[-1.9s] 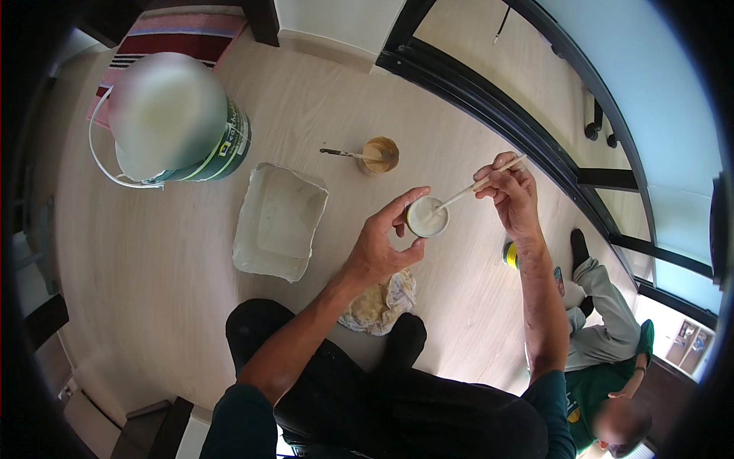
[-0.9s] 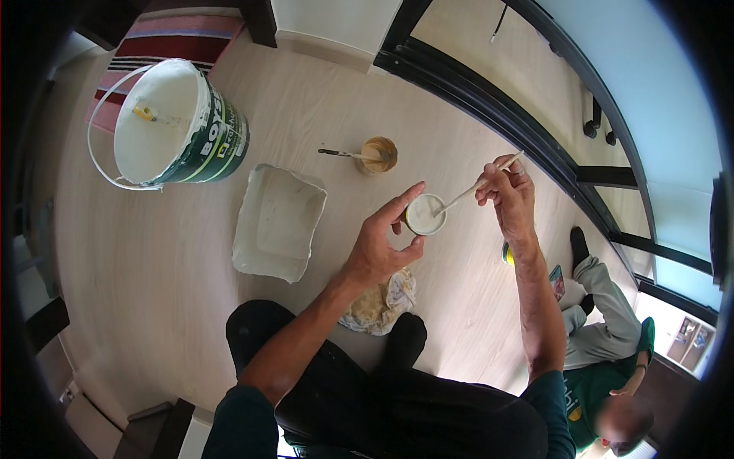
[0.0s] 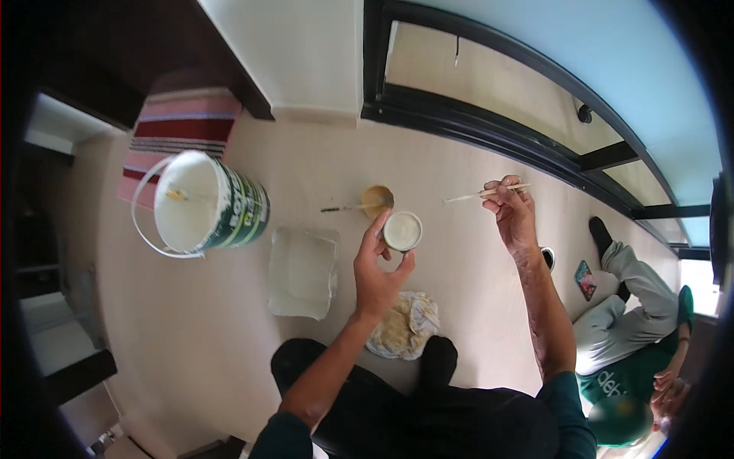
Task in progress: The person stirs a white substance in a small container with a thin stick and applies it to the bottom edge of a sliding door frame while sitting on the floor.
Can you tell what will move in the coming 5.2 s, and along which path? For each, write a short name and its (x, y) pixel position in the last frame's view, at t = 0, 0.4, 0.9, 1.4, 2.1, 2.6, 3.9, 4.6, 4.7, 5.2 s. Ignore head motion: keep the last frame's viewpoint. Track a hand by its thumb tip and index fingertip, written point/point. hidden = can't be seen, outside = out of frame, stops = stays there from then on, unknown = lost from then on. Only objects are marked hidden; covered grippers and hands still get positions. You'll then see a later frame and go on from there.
small container of white paste: (403, 231) (349, 145) (352, 149) (349, 150) (354, 150) (354, 152) (345, 151) stops
thin wooden stick: (486, 193) (443, 156) (419, 150) (413, 145) (414, 143) (411, 143) (413, 132) (393, 122) stops
left hand: (412, 254)/(386, 212) (361, 173)/(346, 128) (356, 167)/(350, 136) (354, 166)/(345, 139) (357, 167)/(350, 140) (356, 168)/(353, 139) (349, 167)/(342, 139) stops
right hand: (501, 185)/(501, 180) (461, 157)/(458, 159) (426, 149)/(428, 151) (413, 145)/(417, 145) (413, 145)/(420, 144) (416, 142)/(420, 143) (406, 127)/(406, 132) (383, 122)/(387, 122) stops

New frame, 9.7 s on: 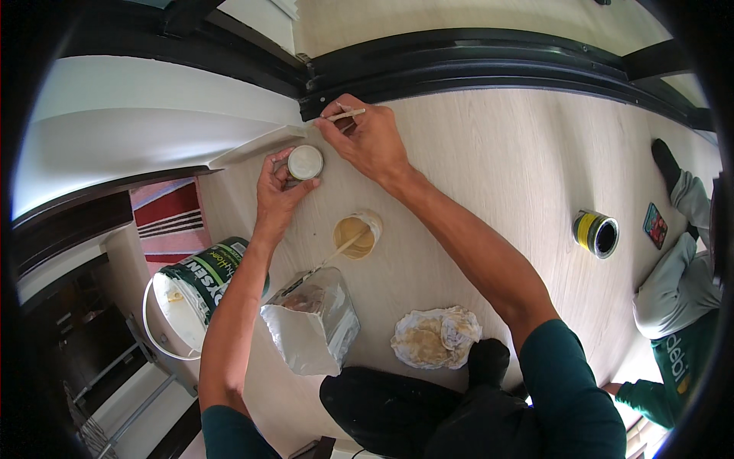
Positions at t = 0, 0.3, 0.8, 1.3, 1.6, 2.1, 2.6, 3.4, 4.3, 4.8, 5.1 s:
small container of white paste: (305, 163) (306, 163) (305, 162) (306, 162) (307, 162) (242, 197) (368, 345) (396, 335) (404, 333) (415, 337) (412, 343)
thin wooden stick: (334, 118) (331, 117) (327, 116) (341, 118) (334, 113) (476, 123) (556, 254) (511, 385) (511, 368) (543, 294) (548, 278)
left hand: (318, 180)/(297, 150) (320, 181)/(297, 149) (319, 181)/(296, 149) (319, 179)/(297, 149) (319, 180)/(297, 150) (258, 222)/(232, 186) (392, 361)/(334, 331) (421, 353)/(365, 314) (428, 353)/(373, 311) (436, 361)/(384, 311) (434, 368)/(383, 316)
right hand: (320, 124)/(329, 119) (318, 125)/(326, 119) (313, 124)/(320, 118) (325, 125)/(334, 119) (318, 121)/(326, 116) (479, 114)/(474, 118) (563, 269)/(557, 230) (482, 384)/(502, 385) (495, 365)/(515, 367) (541, 296)/(555, 269) (555, 270)/(567, 248)

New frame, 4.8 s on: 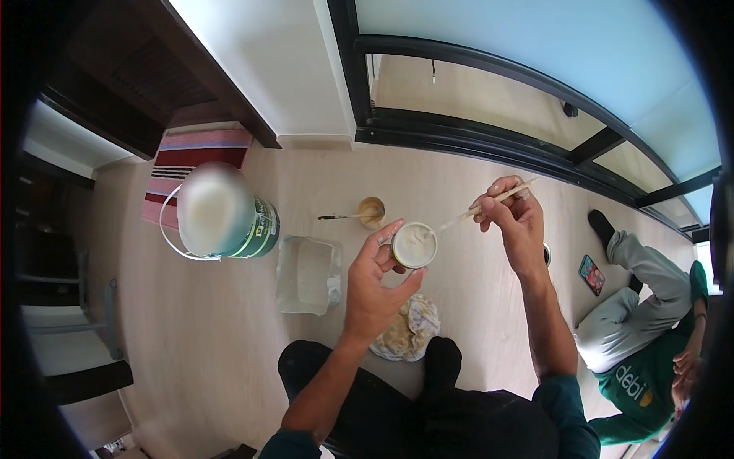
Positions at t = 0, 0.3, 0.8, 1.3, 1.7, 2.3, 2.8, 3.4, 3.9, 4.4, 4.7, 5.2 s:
small container of white paste: (414, 246) (412, 247) (421, 249) (417, 244) (407, 246) (424, 294) (424, 295) (427, 298) stops
thin wooden stick: (487, 203) (489, 202) (483, 201) (483, 197) (476, 179) (396, 160) (391, 153) stops
left hand: (424, 272)/(400, 222) (422, 275)/(399, 223) (426, 273)/(410, 223) (423, 268)/(406, 219) (412, 272)/(390, 225) (429, 310)/(412, 279) (432, 309)/(412, 282) (435, 311)/(415, 286) stops
right hand: (486, 199)/(491, 192) (492, 194)/(497, 187) (481, 187)/(484, 194) (485, 191)/(488, 183) (482, 170)/(482, 170) (388, 158)/(387, 156) (381, 148)/(379, 149) stops

